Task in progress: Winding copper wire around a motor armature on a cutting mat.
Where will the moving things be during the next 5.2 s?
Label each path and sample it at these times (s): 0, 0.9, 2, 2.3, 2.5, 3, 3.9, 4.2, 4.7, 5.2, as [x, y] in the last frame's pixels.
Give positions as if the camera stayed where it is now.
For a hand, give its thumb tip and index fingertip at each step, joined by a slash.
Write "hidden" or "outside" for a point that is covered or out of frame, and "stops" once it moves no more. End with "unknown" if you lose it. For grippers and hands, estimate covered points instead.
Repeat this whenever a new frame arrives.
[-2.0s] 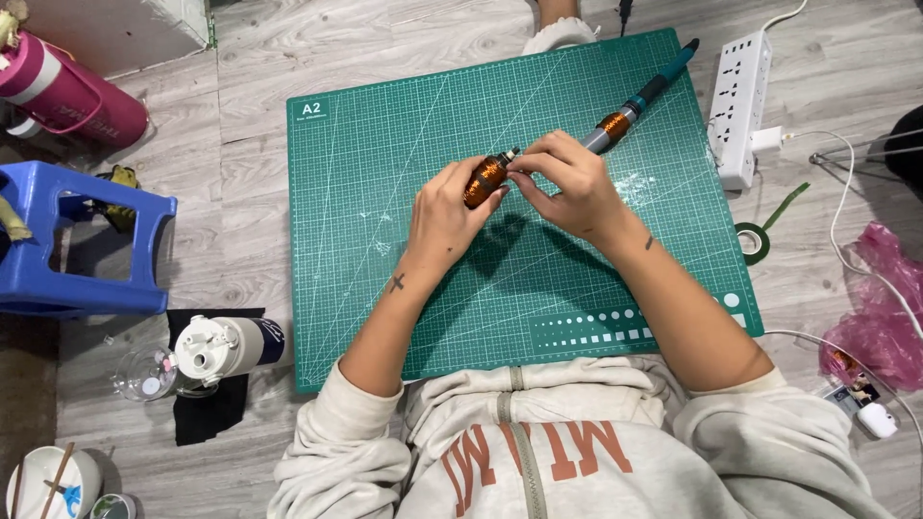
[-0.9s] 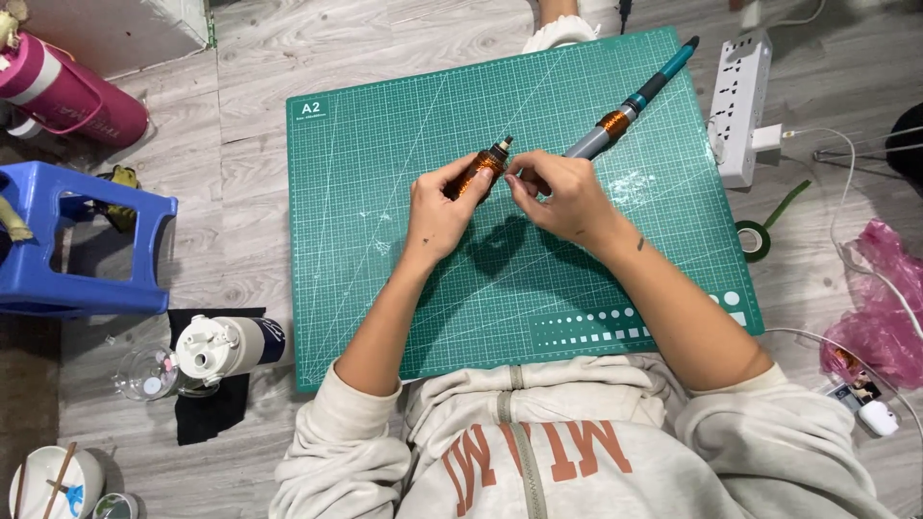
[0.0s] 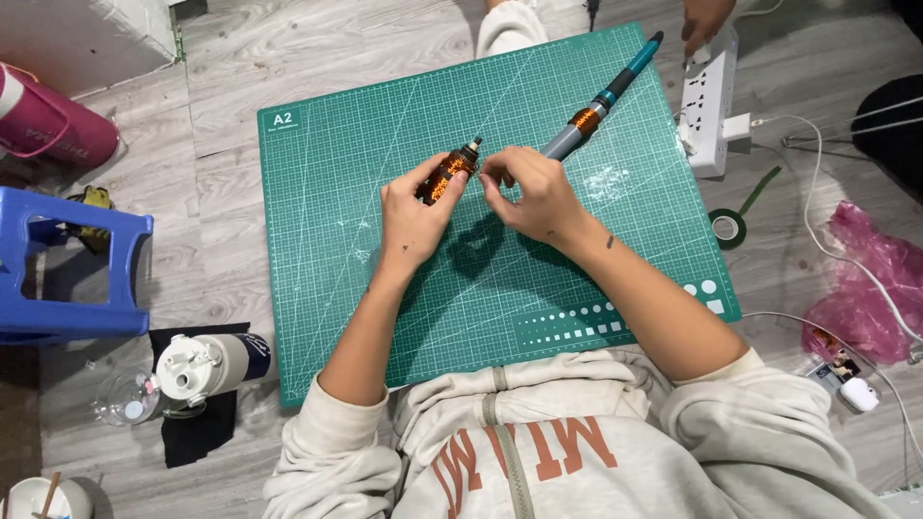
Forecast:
left hand: [464, 174]/[450, 157] [459, 174]/[444, 153] [465, 175]/[453, 150] [464, 170]/[458, 151] [463, 171]/[457, 156] [457, 169]/[463, 165] [456, 170]/[457, 161] [443, 169]/[453, 161] [450, 167]/[455, 157] [465, 177]/[458, 160]

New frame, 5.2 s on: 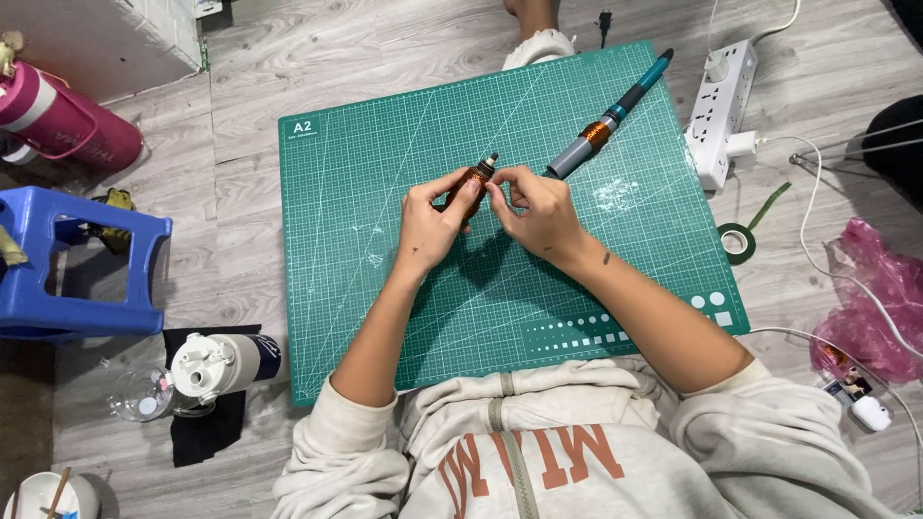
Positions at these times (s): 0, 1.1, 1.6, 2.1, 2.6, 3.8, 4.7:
copper-wound motor armature: [469, 189] [478, 205] [478, 203] [481, 203] [470, 210] [442, 175] [445, 175]
left hand: [476, 185]/[470, 168] [493, 217]/[486, 191] [492, 214]/[483, 188] [479, 210]/[485, 193] [460, 194]/[490, 194] [430, 161]/[440, 148] [451, 168]/[431, 146]
right hand: [495, 180]/[495, 183] [505, 166]/[503, 167] [512, 160]/[512, 161] [508, 168]/[516, 166] [517, 164]/[498, 142] [469, 208]/[465, 156] [467, 195]/[461, 171]

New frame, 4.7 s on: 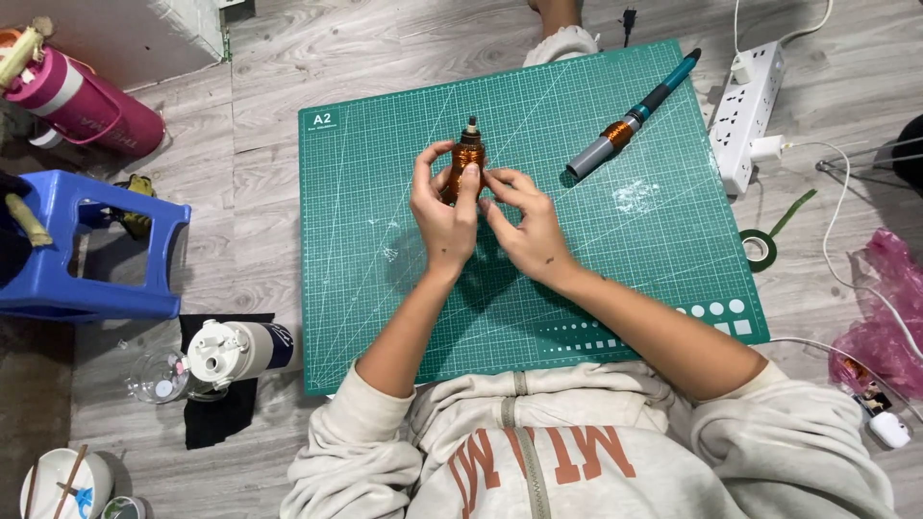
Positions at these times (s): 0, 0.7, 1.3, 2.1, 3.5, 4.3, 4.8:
copper-wound motor armature: [466, 172] [488, 167] [499, 211] [506, 226] [511, 229] [510, 225] [502, 202]
left hand: [472, 165]/[453, 142] [500, 173]/[457, 135] [464, 181]/[465, 171] [487, 247]/[415, 84] [493, 253]/[464, 149] [505, 242]/[505, 178] [499, 208]/[495, 167]
right hand: [487, 193]/[482, 168] [489, 194]/[489, 169] [521, 230]/[493, 200] [535, 242]/[493, 219] [539, 244]/[504, 238] [529, 243]/[497, 217] [509, 225]/[497, 199]

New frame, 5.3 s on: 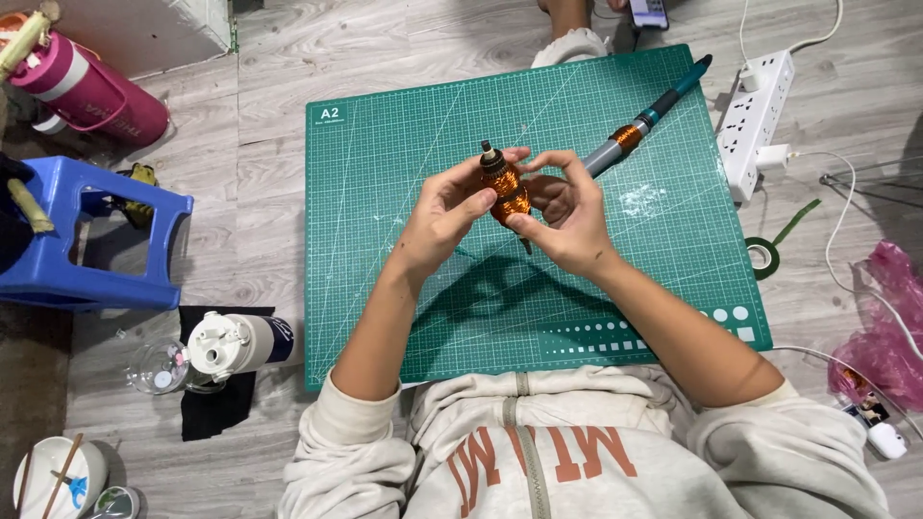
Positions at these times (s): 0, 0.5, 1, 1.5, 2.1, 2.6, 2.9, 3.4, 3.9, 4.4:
left hand: [501, 194]/[519, 156] [495, 190]/[516, 156] [500, 183]/[520, 151] [483, 170]/[523, 160] [490, 180]/[522, 160] [477, 175]/[505, 158] [474, 172]/[505, 167] [491, 196]/[503, 172] [494, 207]/[505, 173] [489, 203]/[511, 176]
right hand: [510, 218]/[530, 168] [502, 216]/[509, 157] [507, 213]/[525, 160] [503, 215]/[519, 165] [501, 217]/[522, 170] [495, 208]/[525, 171] [511, 186]/[541, 153] [516, 198]/[516, 197] [521, 197]/[514, 195] [524, 190]/[522, 190]

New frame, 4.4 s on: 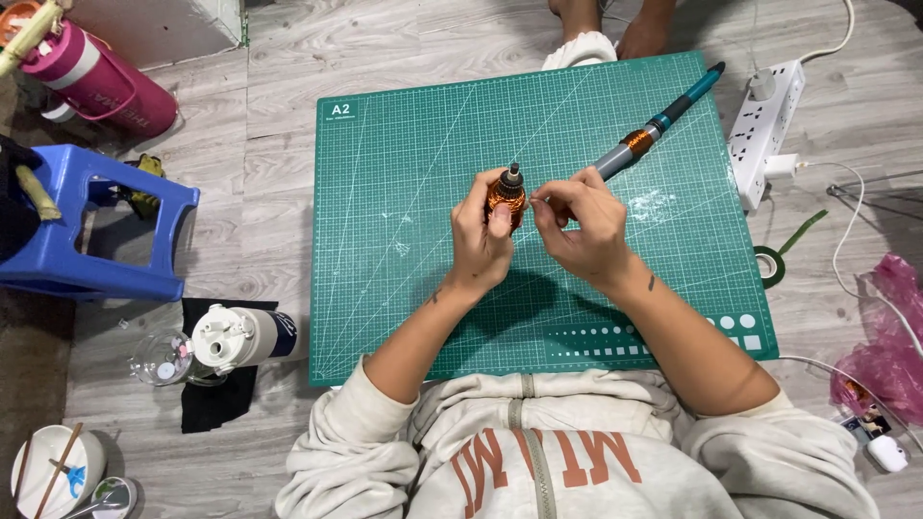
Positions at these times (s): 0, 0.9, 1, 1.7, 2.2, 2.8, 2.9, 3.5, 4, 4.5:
left hand: [501, 203]/[523, 177] [511, 208]/[533, 183] [509, 206]/[533, 185] [506, 192]/[527, 182] [502, 193]/[526, 178] [506, 183]/[527, 175] [509, 188]/[523, 172] [522, 195]/[525, 164] stops
right hand: [536, 191]/[534, 191] [537, 185]/[538, 182] [537, 188]/[535, 187] [524, 200]/[521, 201] [525, 206]/[522, 201] [526, 201]/[526, 201] [528, 201]/[529, 202] [528, 197]/[534, 204] [542, 190]/[553, 189] [534, 198]/[552, 193]

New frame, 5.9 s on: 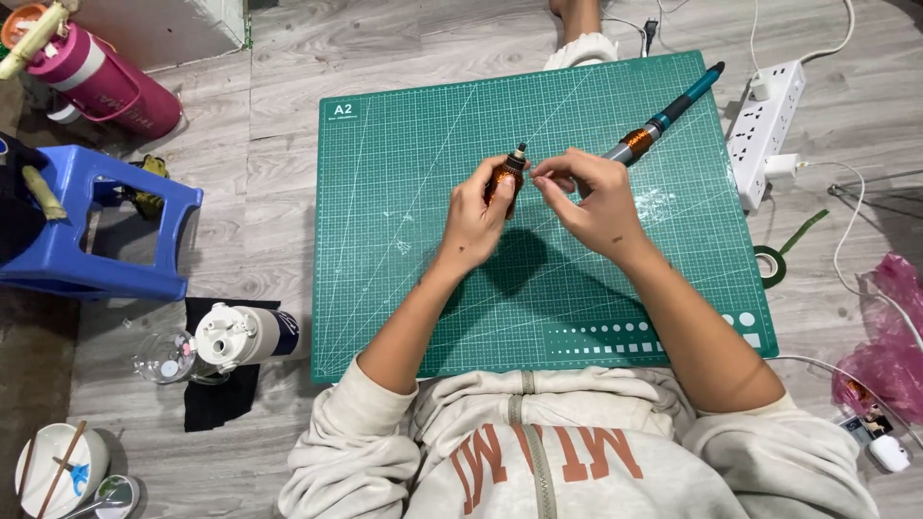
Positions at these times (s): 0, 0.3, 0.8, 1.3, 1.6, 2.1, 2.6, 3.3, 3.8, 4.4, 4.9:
copper-wound motor armature: [505, 183] [509, 186] [508, 189] [505, 189] [506, 189] [505, 190] [510, 194] [514, 208] [517, 212] [516, 206] [510, 199]
left hand: [509, 170]/[524, 165] [511, 176]/[529, 172] [508, 177]/[525, 178] [509, 172]/[520, 175] [508, 173]/[523, 164] [510, 182]/[523, 181] [512, 185]/[528, 180] [513, 200]/[536, 196] [519, 213]/[543, 198] [520, 206]/[541, 193] [514, 198]/[532, 181]
right hand: [537, 176]/[532, 174] [541, 173]/[531, 171] [547, 177]/[530, 180] [528, 187]/[526, 183] [528, 190]/[526, 190] [536, 183]/[532, 179] [545, 175]/[534, 175] [546, 184]/[541, 187] [553, 190]/[541, 200] [544, 190]/[535, 199] [547, 188]/[537, 192]

